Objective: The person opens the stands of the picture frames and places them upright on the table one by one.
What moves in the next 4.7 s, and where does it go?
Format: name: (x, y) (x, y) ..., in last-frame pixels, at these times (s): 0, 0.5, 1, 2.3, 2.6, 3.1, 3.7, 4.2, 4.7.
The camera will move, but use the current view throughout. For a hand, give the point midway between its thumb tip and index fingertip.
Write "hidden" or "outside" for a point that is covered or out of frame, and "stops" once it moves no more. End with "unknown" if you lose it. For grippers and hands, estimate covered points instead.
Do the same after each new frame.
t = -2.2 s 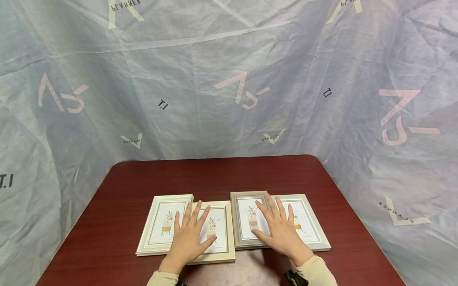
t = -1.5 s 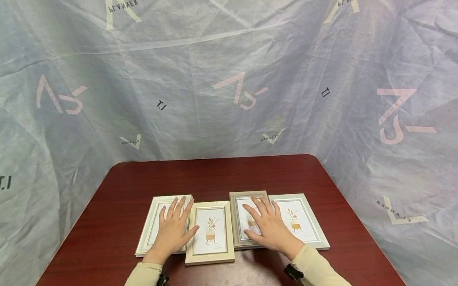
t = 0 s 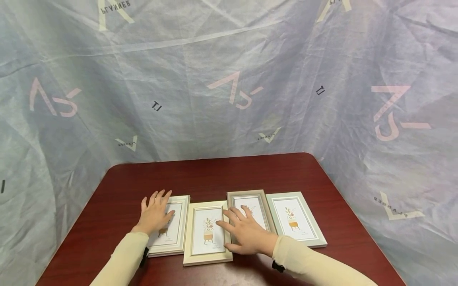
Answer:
white picture frame: (162, 226) (162, 226) (162, 226) (162, 226) (161, 226) (160, 225) (159, 223) (158, 221) (156, 213)
left hand: (172, 201) (167, 201) (168, 201) (168, 201) (168, 199) (165, 196) (160, 192) (157, 191) (156, 183)
right hand: (221, 234) (216, 244) (212, 249) (215, 239) (220, 232) (233, 215) (245, 202) (247, 201) (252, 199)

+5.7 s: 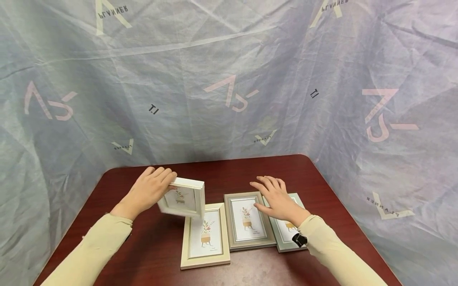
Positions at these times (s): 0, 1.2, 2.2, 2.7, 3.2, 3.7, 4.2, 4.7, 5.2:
white picture frame: (180, 197) (199, 204) (214, 214) (216, 215) (220, 215) stops
left hand: (175, 182) (193, 187) (205, 199) (208, 201) (211, 203) stops
right hand: (254, 195) (250, 193) (244, 195) (242, 199) (232, 208) (229, 209) (231, 207) (234, 206) (235, 206)

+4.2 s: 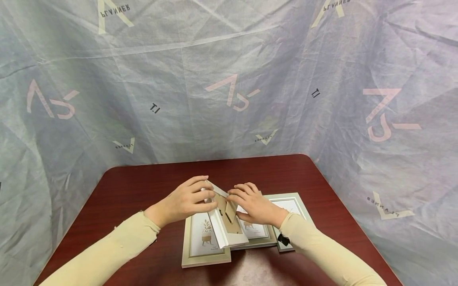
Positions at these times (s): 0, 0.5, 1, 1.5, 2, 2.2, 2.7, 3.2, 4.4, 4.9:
white picture frame: (225, 215) (224, 216) (223, 215) (223, 215) (220, 214) (217, 213) (208, 212) (198, 210) (177, 199) (162, 193)
left hand: (214, 203) (213, 204) (213, 204) (214, 202) (212, 201) (210, 199) (203, 194) (194, 192) (174, 178) (158, 172)
right hand: (232, 207) (236, 205) (237, 205) (236, 204) (240, 199) (243, 198) (249, 195) (253, 195) (242, 196) (227, 206)

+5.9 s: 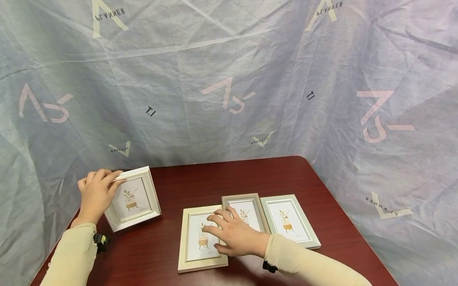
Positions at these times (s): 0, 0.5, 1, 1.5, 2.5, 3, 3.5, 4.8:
white picture frame: (131, 199) (130, 201) (136, 198) (143, 193) (144, 197) (141, 198) stops
left hand: (121, 178) (118, 181) (122, 178) (128, 173) (133, 174) (132, 177) (132, 176) (147, 174)
right hand: (209, 238) (193, 231) (173, 213) (171, 194) (170, 202) (167, 208) (168, 210) (189, 201)

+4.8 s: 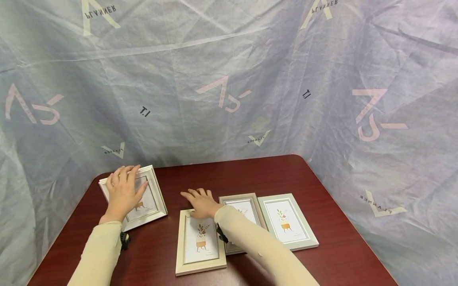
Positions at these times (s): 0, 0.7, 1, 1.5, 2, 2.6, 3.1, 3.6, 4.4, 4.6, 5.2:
cream wooden picture frame: (201, 239) (201, 239) (201, 239) (201, 239) (200, 238) (198, 233) (198, 232) (194, 218) (198, 203) (200, 203) (209, 203)
left hand: (142, 176) (183, 190) (192, 199) (198, 211) (197, 213) (192, 203) (192, 202) (190, 189) (195, 178) (196, 181) (201, 189)
right hand: (186, 203) (214, 195) (216, 198) (215, 209) (216, 209) (225, 198) (234, 198) (238, 188) (243, 179) (242, 179) (242, 183)

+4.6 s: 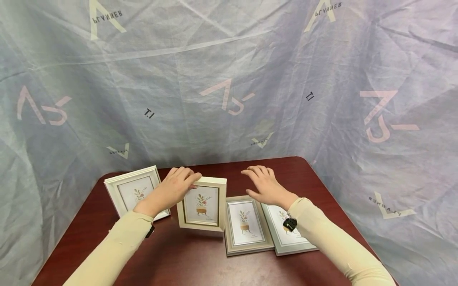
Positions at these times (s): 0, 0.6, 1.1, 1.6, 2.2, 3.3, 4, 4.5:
cream wooden picture frame: (202, 204) (211, 204) (218, 209) (224, 211) (230, 211) (231, 212) (227, 214) (227, 214)
left hand: (199, 182) (203, 190) (207, 195) (207, 197) (205, 200) (208, 202) stops
right hand: (245, 181) (244, 185) (240, 196) (237, 204) stops

